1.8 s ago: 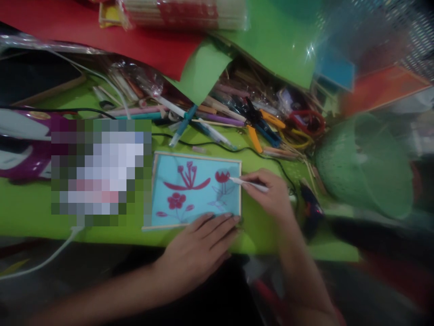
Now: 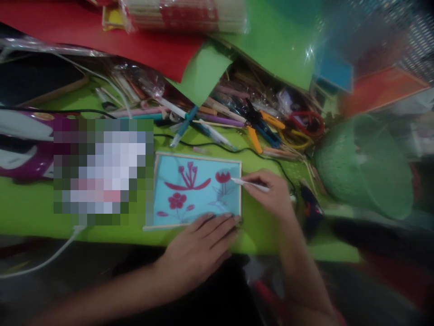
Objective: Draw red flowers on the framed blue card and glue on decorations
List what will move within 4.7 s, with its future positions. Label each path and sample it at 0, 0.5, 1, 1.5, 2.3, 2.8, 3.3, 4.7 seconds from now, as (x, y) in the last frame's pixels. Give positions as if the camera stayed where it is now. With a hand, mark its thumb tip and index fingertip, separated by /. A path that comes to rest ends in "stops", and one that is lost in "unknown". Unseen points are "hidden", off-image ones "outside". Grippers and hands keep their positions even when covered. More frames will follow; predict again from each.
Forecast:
white marker with red tip: (250, 185) (249, 187) (256, 178) (258, 179) (255, 179) (249, 176) (250, 184) (253, 181)
left hand: (233, 249)/(241, 231) (232, 247)/(241, 230) (227, 248)/(242, 234) (183, 247)/(202, 240) (173, 219)/(186, 214) (213, 245)/(222, 231) (220, 248)/(229, 221) (219, 246)/(228, 221)
right hand: (245, 183)/(241, 182) (243, 185)/(239, 183) (255, 180)/(253, 175) (260, 182)/(258, 177) (254, 183)/(253, 176) (246, 177)/(245, 170) (244, 183)/(241, 181) (253, 179)/(244, 177)

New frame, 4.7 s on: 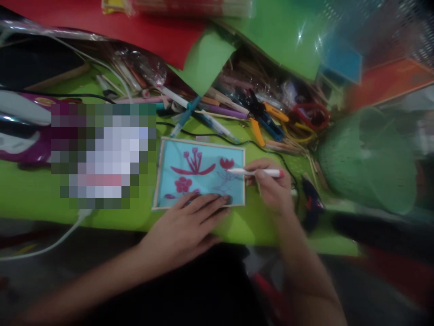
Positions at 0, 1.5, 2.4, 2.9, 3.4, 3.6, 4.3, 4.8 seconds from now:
white marker with red tip: (255, 172) (244, 174) (249, 175) (251, 176) (251, 176) (251, 176) (247, 175) (244, 175)
right hand: (255, 170)/(246, 168) (239, 173)/(238, 174) (244, 173)/(242, 175) (246, 174)/(244, 176) (245, 174)/(244, 176) (245, 174)/(243, 175) (241, 174)/(240, 175) (239, 174)/(236, 173)

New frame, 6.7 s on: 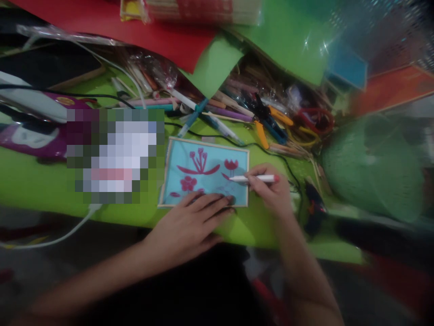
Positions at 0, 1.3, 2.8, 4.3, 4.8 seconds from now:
white marker with red tip: (254, 178) (251, 177) (266, 178) (260, 189) (262, 189)
right hand: (249, 177)/(247, 178) (245, 176)/(243, 176) (263, 179)/(260, 175) (254, 188)/(254, 188) (257, 187)/(257, 187)

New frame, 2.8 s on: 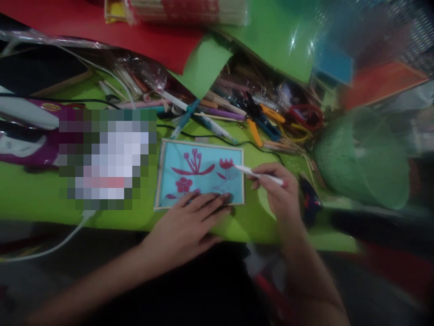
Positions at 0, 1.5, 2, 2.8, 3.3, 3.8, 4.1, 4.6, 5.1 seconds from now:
white marker with red tip: (260, 175) (255, 186) (257, 186) (259, 185) (256, 187) (257, 186) (260, 185) (258, 186) (254, 188)
left hand: (222, 236)/(231, 209) (222, 230)/(231, 210) stops
right hand: (257, 176)/(254, 172) (249, 186)/(249, 186) (252, 184)/(252, 185) (254, 183)/(254, 184) (251, 186)/(251, 186) (252, 185)/(252, 185) (255, 183)/(255, 185) (252, 185)/(252, 186) (249, 188)/(249, 188)

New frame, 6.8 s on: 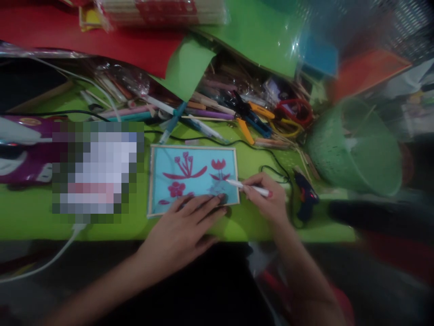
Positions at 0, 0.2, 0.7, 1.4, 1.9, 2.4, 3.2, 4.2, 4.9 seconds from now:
white marker with red tip: (249, 187) (251, 185) (253, 183) (249, 185) (251, 183) (252, 183) (252, 182) (247, 173) (246, 173)
right hand: (244, 187)/(244, 187) (245, 185)/(245, 185) (247, 183)/(248, 183) (244, 186)/(244, 185) (246, 183)/(246, 183) (247, 182)/(247, 182) (247, 182)/(247, 179) (241, 171)/(244, 172) (240, 171)/(242, 172)

